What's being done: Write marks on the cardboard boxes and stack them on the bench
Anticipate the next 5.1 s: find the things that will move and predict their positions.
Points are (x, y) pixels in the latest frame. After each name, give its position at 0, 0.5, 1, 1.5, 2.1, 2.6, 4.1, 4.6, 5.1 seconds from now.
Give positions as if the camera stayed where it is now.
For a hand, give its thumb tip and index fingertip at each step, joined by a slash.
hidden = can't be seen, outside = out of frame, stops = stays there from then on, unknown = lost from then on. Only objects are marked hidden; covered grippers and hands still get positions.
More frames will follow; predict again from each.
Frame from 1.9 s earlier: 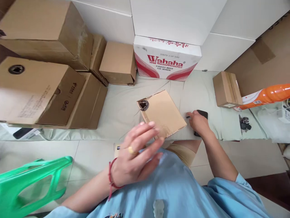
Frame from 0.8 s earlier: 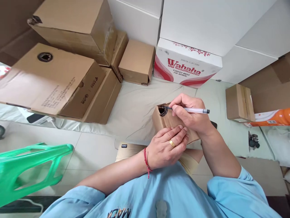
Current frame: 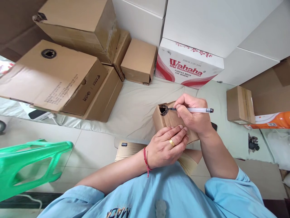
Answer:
small plain cube-shaped cardboard box: (172, 119) (171, 120) (177, 118) (179, 119) (175, 116) (169, 120) (228, 96) stops
flat cardboard box with round black logo and printed text: (55, 79) (55, 79) (55, 79) (55, 79) (55, 79) (55, 79) (55, 79) (91, 93) (115, 102)
black and white pen: (191, 110) (189, 115) (223, 106) (192, 124) stops
left hand: (184, 145)/(189, 139) (183, 145)/(189, 140) (183, 145)/(190, 138) (181, 146)/(190, 140) (161, 139)/(163, 123) (155, 135)/(155, 128) unknown
right hand: (178, 106)/(177, 112) (174, 112)/(171, 118) (219, 95)/(214, 92) (193, 132)/(192, 121) (187, 134)/(180, 125) unknown

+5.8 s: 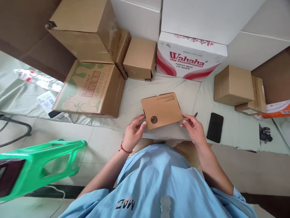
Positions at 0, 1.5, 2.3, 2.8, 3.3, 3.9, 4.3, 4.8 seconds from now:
flat cardboard box with round black logo and printed text: (162, 110) (161, 114) (166, 117) (176, 120) (169, 116) (173, 121) (158, 115) (163, 116)
left hand: (146, 122)/(146, 116) (142, 120)/(144, 119) (138, 118)/(145, 119) (149, 130)/(153, 121) unknown
right hand: (184, 120)/(183, 116) (185, 123)/(183, 116) (189, 133)/(191, 120) (199, 125)/(199, 116) (202, 125)/(195, 121) (196, 127)/(195, 127) (192, 124)/(187, 119) (198, 121)/(197, 121)

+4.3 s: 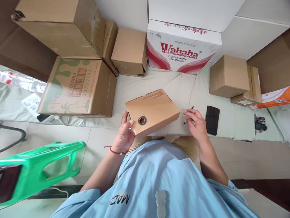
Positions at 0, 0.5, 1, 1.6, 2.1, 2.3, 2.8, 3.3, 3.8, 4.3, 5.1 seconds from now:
flat cardboard box with round black logo and printed text: (152, 112) (158, 112) (166, 109) (167, 105) stops
black and white pen: (189, 114) (187, 112) (198, 113) (172, 109) (169, 111) (170, 112) (170, 110) (167, 111) (167, 112) (164, 114) (168, 115)
left hand: (134, 120)/(130, 109) (139, 119)/(131, 104) (150, 116)/(137, 98) (163, 127)/(157, 108) (163, 123)/(156, 107) stops
right hand: (187, 119)/(182, 114) (193, 115)/(193, 115) (194, 110)/(194, 105) (168, 112)/(167, 113) (166, 112)/(165, 113) (167, 114)/(165, 115) (167, 112)/(165, 112) (164, 112)/(163, 112) (164, 112)/(162, 112) (161, 114)/(160, 114) (164, 116)/(163, 119)

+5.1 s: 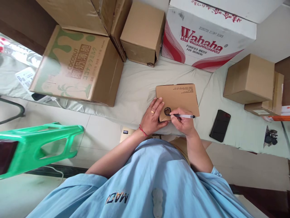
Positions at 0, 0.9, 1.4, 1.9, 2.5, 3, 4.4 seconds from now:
black and white pen: (183, 116) (211, 114) hidden hidden (204, 110) stops
left hand: (169, 121)/(165, 103) (168, 121)/(165, 105) (167, 122)/(165, 108) (160, 119)/(151, 99) (165, 121)/(157, 104) (166, 122)/(164, 112) (166, 122)/(164, 111)
right hand: (172, 115)/(171, 117) (208, 112)/(203, 106) (196, 103)/(196, 100) (187, 107)/(187, 107) (206, 128)/(224, 127) (210, 130)/(224, 130) (206, 126)/(222, 123)

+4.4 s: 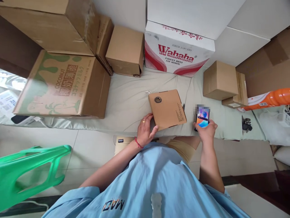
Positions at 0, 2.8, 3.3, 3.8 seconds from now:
flat cardboard box with round black logo and printed text: (167, 110) (239, 76) stops
larger taped cardboard box with black corner mark: (52, 24) (52, 24) (117, 82) (160, 121)
left hand: (157, 125)/(154, 116) (87, 40)/outside unknown
right hand: (194, 123)/(207, 119) (220, 126)/(222, 125) (219, 127)/(220, 125) (191, 121)/(185, 117)

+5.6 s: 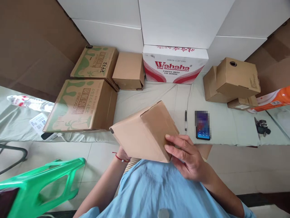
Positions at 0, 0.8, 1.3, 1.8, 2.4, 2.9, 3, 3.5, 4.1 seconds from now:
larger taped cardboard box with black corner mark: (146, 133) (158, 127) (163, 114) (165, 127) (148, 132) (161, 130) (159, 131) (158, 123) (160, 122)
black and white pen: (186, 121) (186, 121) (186, 121) (186, 121) (186, 121) (186, 121) (186, 121) (184, 114) (184, 99)
right hand: (173, 156)/(168, 146) (186, 126)/(184, 126) (189, 119)/(186, 123) (189, 133)/(187, 130) (183, 146)/(180, 141) (186, 142)/(186, 132) (186, 138)/(184, 131) (189, 120)/(186, 119) (193, 103)/(189, 100)

